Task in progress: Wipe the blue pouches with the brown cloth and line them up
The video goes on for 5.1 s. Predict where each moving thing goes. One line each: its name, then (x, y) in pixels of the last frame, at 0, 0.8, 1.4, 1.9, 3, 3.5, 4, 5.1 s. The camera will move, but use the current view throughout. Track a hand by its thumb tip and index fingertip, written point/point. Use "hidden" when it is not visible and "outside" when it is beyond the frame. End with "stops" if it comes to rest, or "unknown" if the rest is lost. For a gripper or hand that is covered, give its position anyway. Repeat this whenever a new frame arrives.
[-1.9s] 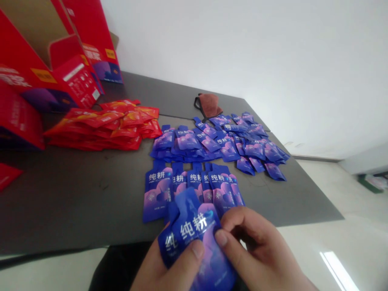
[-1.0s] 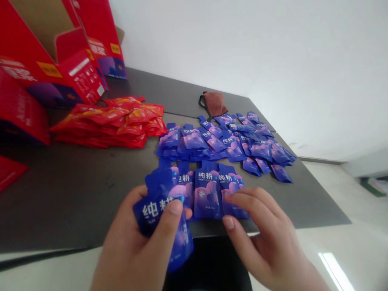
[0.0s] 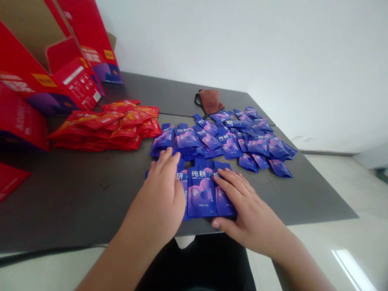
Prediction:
blue pouch: (173, 167) (175, 175) (176, 195) stops
blue pouch: (280, 167) (280, 167) (280, 167) (280, 167) (287, 172) (220, 184) (116, 203) (146, 173)
left hand: (176, 175)/(180, 153) (207, 213)/(203, 182) (163, 219)/(161, 175) (154, 215)/(159, 175) (147, 211)/(144, 170) unknown
right hand: (214, 222)/(215, 179) (214, 222)/(209, 183) (254, 183)/(258, 158) (267, 180)/(275, 161) (284, 175)/(279, 168) unknown

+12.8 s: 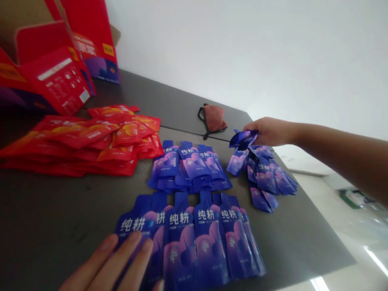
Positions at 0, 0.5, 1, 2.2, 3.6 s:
bunch of blue pouches: (244, 140) (368, 131) outside outside outside
right hand: (249, 145)/(249, 143) (334, 139)/(317, 128) unknown

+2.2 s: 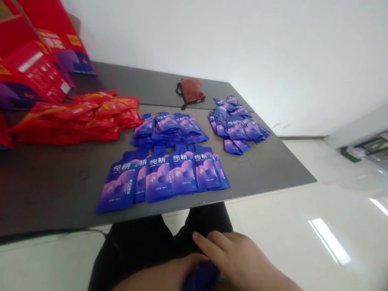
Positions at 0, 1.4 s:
bunch of blue pouches: (202, 277) (190, 245)

